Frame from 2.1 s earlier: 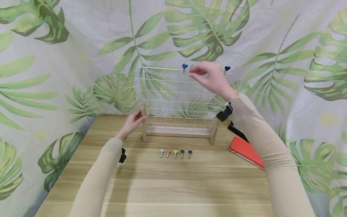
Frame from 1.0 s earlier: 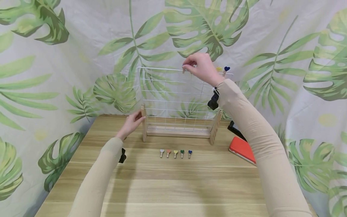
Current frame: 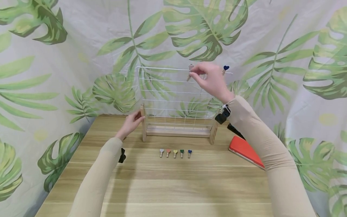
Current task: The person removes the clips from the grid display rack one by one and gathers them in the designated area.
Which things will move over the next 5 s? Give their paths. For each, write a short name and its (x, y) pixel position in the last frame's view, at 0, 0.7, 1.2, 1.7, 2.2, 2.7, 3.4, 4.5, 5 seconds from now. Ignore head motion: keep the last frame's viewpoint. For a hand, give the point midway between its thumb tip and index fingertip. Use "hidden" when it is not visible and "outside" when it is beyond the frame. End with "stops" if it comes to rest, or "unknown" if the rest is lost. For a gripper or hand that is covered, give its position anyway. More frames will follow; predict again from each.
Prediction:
blue heart clip: (189, 77) (192, 131) (197, 151) (197, 153) stops
right hand: (184, 74) (185, 128) (189, 146) (189, 149) (189, 150) (191, 150) (191, 105) (185, 66) (184, 66)

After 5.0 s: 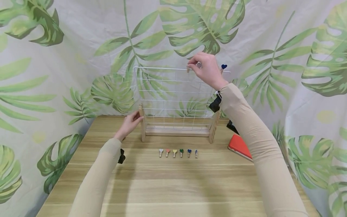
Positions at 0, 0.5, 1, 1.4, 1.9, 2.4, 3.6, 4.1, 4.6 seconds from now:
pale pink heart clip: (188, 68) (184, 69) (176, 101) (168, 136) (161, 161) (159, 165) stops
right hand: (182, 65) (178, 67) (171, 99) (162, 134) (154, 160) (154, 162) (174, 113) (195, 65) (192, 65)

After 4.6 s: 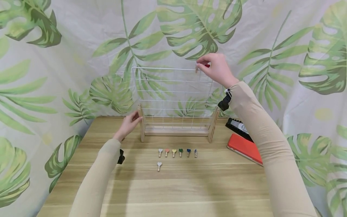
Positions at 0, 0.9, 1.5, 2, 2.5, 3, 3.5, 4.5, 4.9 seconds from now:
pale pink heart clip: (197, 67) (197, 66) (190, 85) (179, 129) (169, 156) (167, 166) stops
right hand: (190, 65) (190, 63) (183, 82) (172, 126) (163, 155) (160, 162) (160, 162) (197, 74) (200, 65)

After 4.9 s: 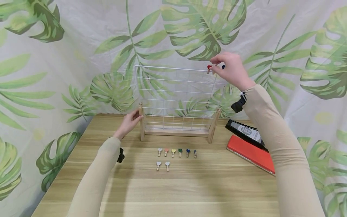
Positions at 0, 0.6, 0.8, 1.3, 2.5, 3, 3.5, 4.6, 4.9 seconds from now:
red heart clip: (209, 69) (209, 69) (210, 68) (209, 72) (177, 164) stops
right hand: (203, 65) (203, 67) (203, 65) (203, 69) (170, 160) (168, 161) (169, 163) (213, 64) (209, 67)

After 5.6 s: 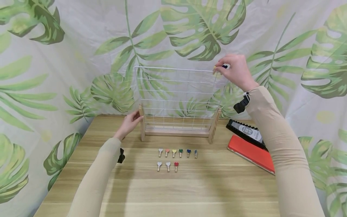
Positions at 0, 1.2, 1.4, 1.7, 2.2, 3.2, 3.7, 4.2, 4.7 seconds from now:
yellow heart clip: (215, 70) (191, 130) (187, 144) (184, 163) (184, 166) stops
right hand: (208, 68) (184, 128) (180, 143) (177, 159) (177, 162) (221, 66) (216, 67) (216, 70) (218, 66)

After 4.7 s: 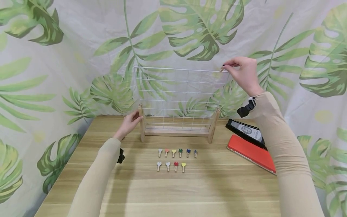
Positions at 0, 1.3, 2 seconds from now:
blue heart clip: (223, 68) (196, 153) (192, 166)
right hand: (216, 66) (188, 152) (185, 161)

